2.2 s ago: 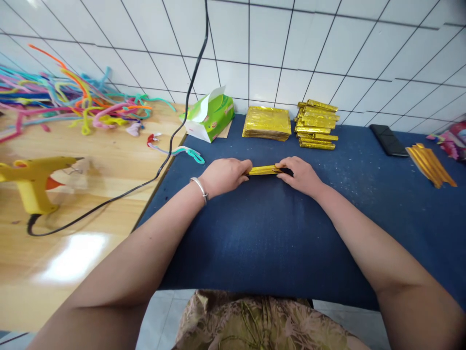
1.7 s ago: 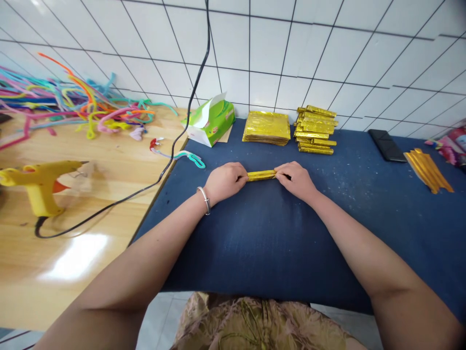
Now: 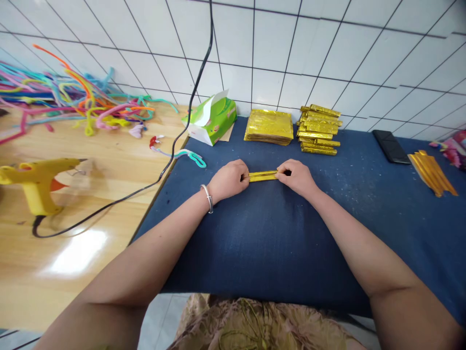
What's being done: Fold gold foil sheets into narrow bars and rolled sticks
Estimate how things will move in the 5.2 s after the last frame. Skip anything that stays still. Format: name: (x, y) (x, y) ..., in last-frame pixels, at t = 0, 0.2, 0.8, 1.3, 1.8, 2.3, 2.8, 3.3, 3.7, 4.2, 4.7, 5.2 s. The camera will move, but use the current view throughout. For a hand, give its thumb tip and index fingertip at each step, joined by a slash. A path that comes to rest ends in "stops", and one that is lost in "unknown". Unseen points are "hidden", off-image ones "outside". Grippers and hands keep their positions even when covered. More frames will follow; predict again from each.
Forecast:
left hand: (246, 178)/(246, 181) (246, 178)/(246, 181) (248, 178)/(252, 180) (249, 182)/(253, 182) (251, 182)/(251, 184) (250, 180)/(250, 182) (249, 179)/(247, 180) (249, 182)/(246, 181) (250, 180)/(251, 178) (260, 182)/(258, 183) (263, 179)/(256, 177) (255, 175)/(251, 173)
right hand: (278, 175)/(280, 177) (278, 176)/(280, 176) (278, 175)/(275, 175) (279, 175)/(274, 174) (278, 179)/(273, 177) (278, 178)/(275, 179) (275, 176)/(277, 179) (274, 178)/(276, 176) (274, 179)/(274, 180) (269, 183)/(269, 182) (273, 180)/(276, 179) (277, 178)/(280, 175)

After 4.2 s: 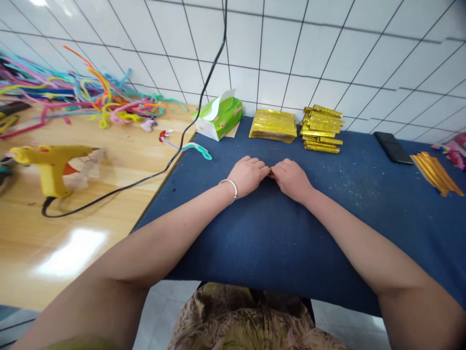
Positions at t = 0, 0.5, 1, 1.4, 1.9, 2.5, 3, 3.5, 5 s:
left hand: (264, 173)/(263, 175) (268, 170)/(261, 169) (260, 166)/(255, 165) (258, 168)/(256, 168) (266, 177)/(265, 176) (261, 170)/(253, 168) (256, 168)/(253, 167) (254, 164)/(248, 164) (266, 174)/(264, 178)
right hand: (274, 174)/(273, 174) (278, 171)/(280, 171) (281, 169)/(284, 168) (282, 172)/(287, 172) (275, 177)/(280, 179) (284, 172)/(282, 172) (285, 172)/(280, 169) (289, 167)/(286, 167) (276, 175)/(276, 178)

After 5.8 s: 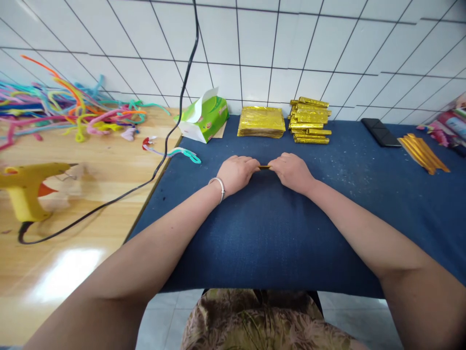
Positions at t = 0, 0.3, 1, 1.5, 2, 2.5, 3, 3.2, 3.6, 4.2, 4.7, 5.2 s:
pleated gold foil strip: (264, 167) (263, 167) (262, 163) (262, 160) (262, 165) (260, 166) (262, 167) (263, 165) (263, 171) (263, 166) (262, 159) (262, 156)
left hand: (258, 170)/(257, 170) (255, 169)/(256, 169) (248, 166)/(249, 165) (244, 162)/(243, 163) (246, 166)/(240, 167) (244, 167)/(239, 168) (251, 169)/(246, 167) (254, 169)/(248, 169) (260, 173)/(256, 174) (249, 167)/(255, 166) (248, 160)/(250, 160) (250, 156)/(246, 159)
right hand: (271, 169)/(269, 169) (271, 170)/(269, 169) (274, 166)/(272, 165) (278, 163)/(279, 162) (278, 166)/(284, 168) (277, 168)/(283, 169) (274, 170)/(279, 170) (273, 169)/(276, 166) (269, 171)/(269, 175) (272, 168)/(269, 166) (277, 163)/(271, 160) (278, 157)/(277, 160)

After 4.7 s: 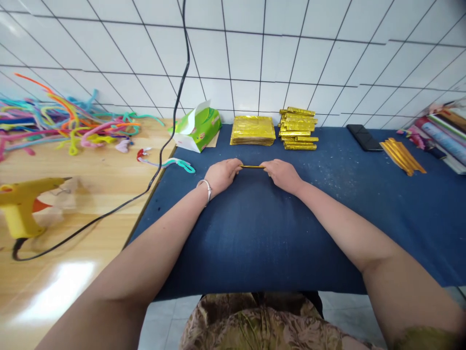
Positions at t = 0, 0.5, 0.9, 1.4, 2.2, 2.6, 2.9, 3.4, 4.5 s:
pleated gold foil strip: (253, 167) (253, 164) (252, 163) (254, 162) (262, 166) (262, 166) (260, 166) (259, 161) (259, 156)
left hand: (239, 169)/(242, 169) (240, 165)/(237, 168) (240, 166)/(238, 168) (238, 164)/(236, 167) (259, 165)/(256, 166) (258, 167)/(256, 166) (256, 165)/(254, 167) (249, 161)/(252, 161) (246, 157)/(246, 155)
right hand: (266, 170)/(261, 167) (267, 165)/(266, 167) (268, 162)/(266, 163) (267, 163)/(265, 156) (266, 167)/(265, 167) (265, 167)/(265, 168) (265, 168)/(264, 169) (271, 164)/(266, 163) (274, 160)/(273, 163)

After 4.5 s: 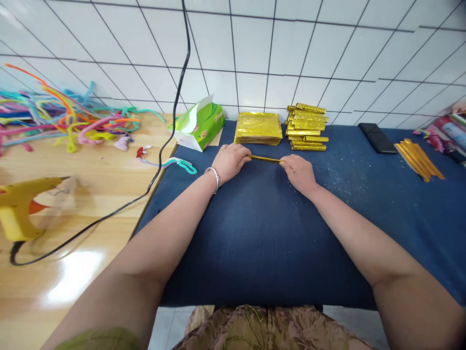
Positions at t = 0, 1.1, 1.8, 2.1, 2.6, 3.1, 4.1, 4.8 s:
pleated gold foil strip: (265, 158) (270, 167) (269, 164) (269, 163) (269, 160) (268, 158) (269, 169) (269, 162)
left hand: (251, 159)/(251, 157) (265, 169)/(266, 168) (256, 165)/(262, 163) (257, 164)/(261, 162) (253, 162)/(258, 160) (254, 161)/(257, 158) (266, 171)/(264, 169) (256, 163)/(257, 162)
right hand: (281, 164)/(279, 166) (275, 171)/(272, 171) (281, 167)/(277, 165) (282, 167)/(277, 166) (286, 164)/(279, 161) (287, 164)/(280, 158) (275, 171)/(274, 171) (283, 167)/(276, 163)

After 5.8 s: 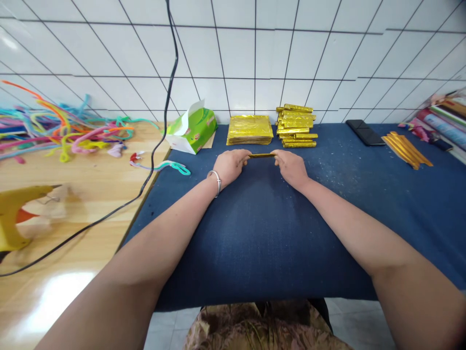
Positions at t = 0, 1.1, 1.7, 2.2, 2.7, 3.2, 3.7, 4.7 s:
pleated gold foil strip: (262, 156) (273, 149) (263, 155) (260, 157) (259, 160) (259, 152) stops
left hand: (247, 158)/(251, 156) (269, 166)/(271, 164) (260, 146)/(263, 150) (253, 142)/(256, 145) (246, 137)/(252, 143) (263, 150)/(264, 147) (260, 149)/(261, 147) (260, 148)/(261, 149)
right hand: (277, 157)/(272, 154) (272, 156)/(269, 156) (266, 162)/(268, 171) (264, 166)/(267, 172) (258, 174)/(263, 170) (266, 163)/(264, 168) (265, 162)/(266, 168) (263, 165)/(271, 170)

